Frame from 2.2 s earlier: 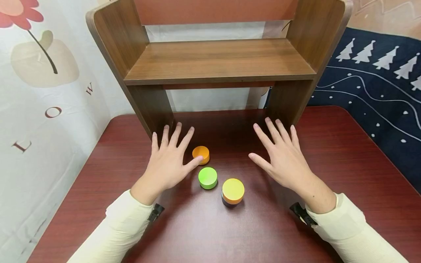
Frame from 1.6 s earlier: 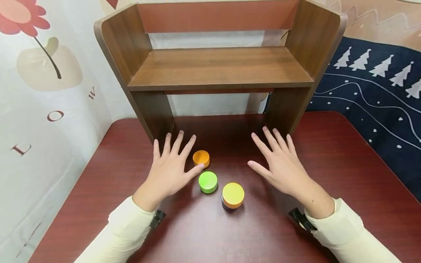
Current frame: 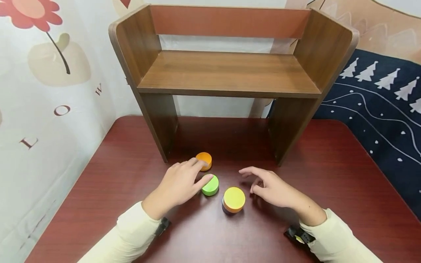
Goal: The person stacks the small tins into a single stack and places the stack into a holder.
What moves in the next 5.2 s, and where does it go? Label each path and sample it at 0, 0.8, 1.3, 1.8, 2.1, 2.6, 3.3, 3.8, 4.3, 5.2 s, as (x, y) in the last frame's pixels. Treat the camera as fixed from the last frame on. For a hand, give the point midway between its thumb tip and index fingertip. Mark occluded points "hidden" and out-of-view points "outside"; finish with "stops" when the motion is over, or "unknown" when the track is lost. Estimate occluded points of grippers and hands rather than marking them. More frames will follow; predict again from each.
left hand: (203, 173) (208, 182) (208, 184) (207, 183) (206, 184) (205, 184) (205, 183) (208, 182) stops
right hand: (240, 181) (232, 196) (227, 201) (228, 203) (228, 203) (228, 203) (228, 201) stops

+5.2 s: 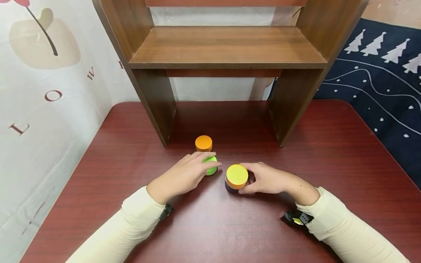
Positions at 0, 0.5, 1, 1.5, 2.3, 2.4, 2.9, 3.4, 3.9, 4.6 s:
green round tin: (209, 166) (210, 165) (212, 163) (212, 162) (212, 160) (213, 159) (215, 158) stops
left hand: (208, 170) (208, 170) (210, 168) (210, 168) (211, 164) (212, 164) (215, 163) stops

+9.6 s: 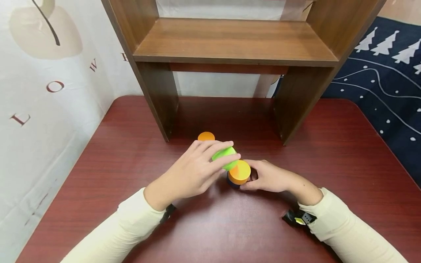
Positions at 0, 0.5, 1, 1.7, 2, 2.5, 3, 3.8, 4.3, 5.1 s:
green round tin: (226, 159) (228, 160) (232, 163) (238, 166) (238, 165) stops
left hand: (226, 165) (229, 167) (232, 169) (238, 171) (239, 171) (241, 172) (242, 173) (239, 166) (227, 152) (215, 143)

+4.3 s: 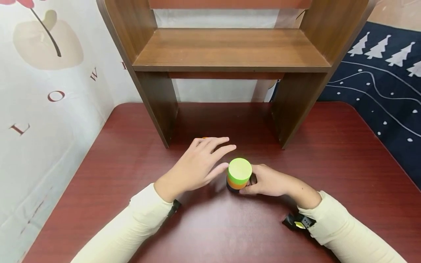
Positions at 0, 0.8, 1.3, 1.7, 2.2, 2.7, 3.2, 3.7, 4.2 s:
small orange round tin: (203, 139) (203, 139) (203, 139) (203, 139) (203, 139) (203, 139) (207, 148) (207, 152) (207, 153)
left hand: (226, 157) (214, 147) (208, 147) (206, 149) (205, 151) (204, 152) stops

